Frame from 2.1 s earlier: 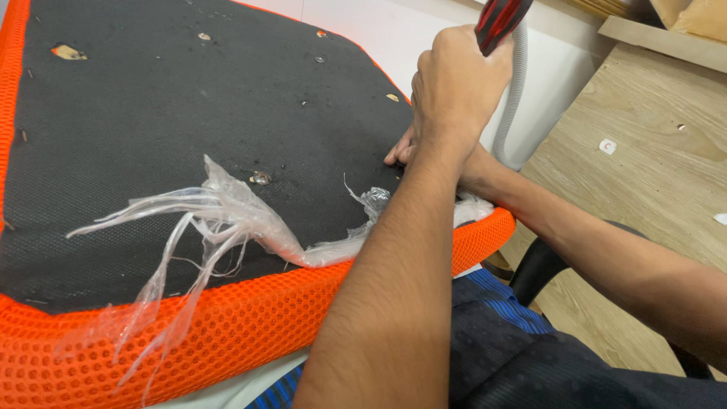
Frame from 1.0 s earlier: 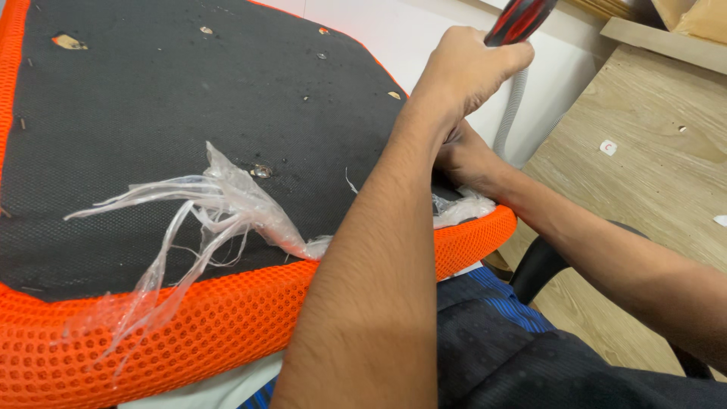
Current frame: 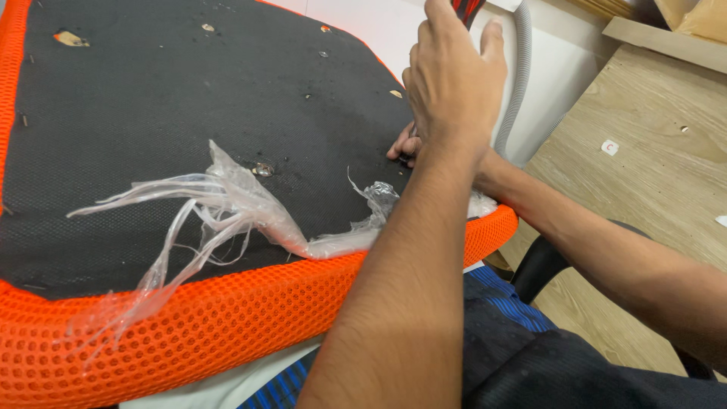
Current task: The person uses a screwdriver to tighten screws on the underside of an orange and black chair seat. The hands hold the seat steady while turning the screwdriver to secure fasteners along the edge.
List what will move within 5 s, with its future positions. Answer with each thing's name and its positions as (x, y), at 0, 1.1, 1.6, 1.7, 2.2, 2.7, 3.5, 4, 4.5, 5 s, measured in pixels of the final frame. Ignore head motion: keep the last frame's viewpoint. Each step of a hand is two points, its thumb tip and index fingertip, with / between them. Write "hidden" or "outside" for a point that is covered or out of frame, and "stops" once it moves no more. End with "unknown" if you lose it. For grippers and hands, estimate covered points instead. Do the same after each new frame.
red and black screwdriver: (466, 14) (500, 13) (480, 12) (469, 15) (491, 15) (485, 10) (489, 15) (470, 14) (484, 13) (478, 7)
left hand: (487, 25)/(454, 21) (509, 25)/(479, 27) (502, 32)/(480, 56) (492, 26)/(461, 31) (510, 24)/(486, 52) (491, 21)/(466, 19) (492, 33)/(465, 12) (487, 27)/(464, 21) (502, 29)/(482, 62) (480, 32)/(459, 22)

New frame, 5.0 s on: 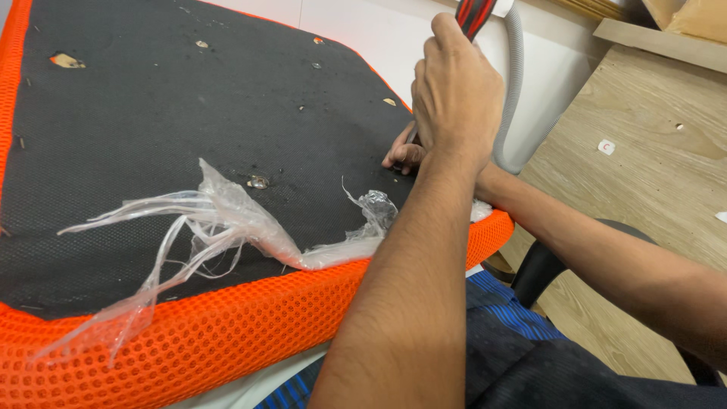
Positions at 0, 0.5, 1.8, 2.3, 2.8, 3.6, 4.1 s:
left hand: (474, 45)/(453, 36) (505, 47)/(481, 77) (484, 45)/(464, 41) (491, 35)/(470, 62) (490, 35)/(472, 55) (480, 37)/(465, 61) (492, 45)/(472, 70)
right hand: (399, 165)/(399, 166) (407, 157)/(402, 160) (393, 155)/(395, 165) (404, 158)/(400, 163) (397, 156)/(397, 163) (399, 164)/(400, 166) (414, 148)/(401, 153)

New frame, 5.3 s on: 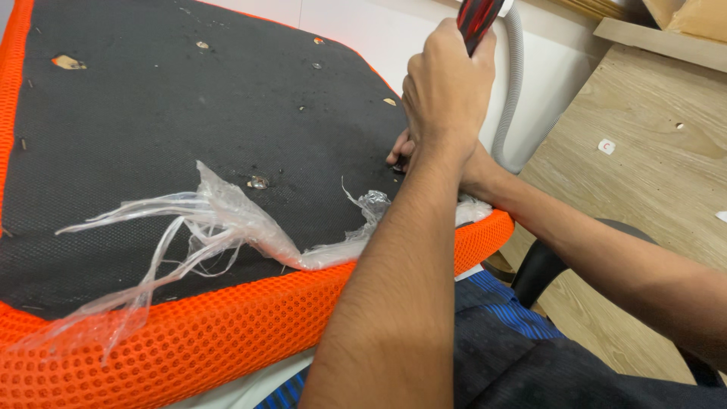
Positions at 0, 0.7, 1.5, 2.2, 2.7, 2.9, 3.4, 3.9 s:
red and black screwdriver: (476, 25) (476, 17) (468, 16) (455, 15) (479, 18) (472, 24) stops
left hand: (485, 35)/(467, 53) (481, 35)/(452, 16) (476, 33)/(448, 18) (483, 35)/(445, 30) (497, 30)/(476, 68) (497, 39)/(460, 52) (487, 40)/(469, 68) (494, 47)/(462, 51)

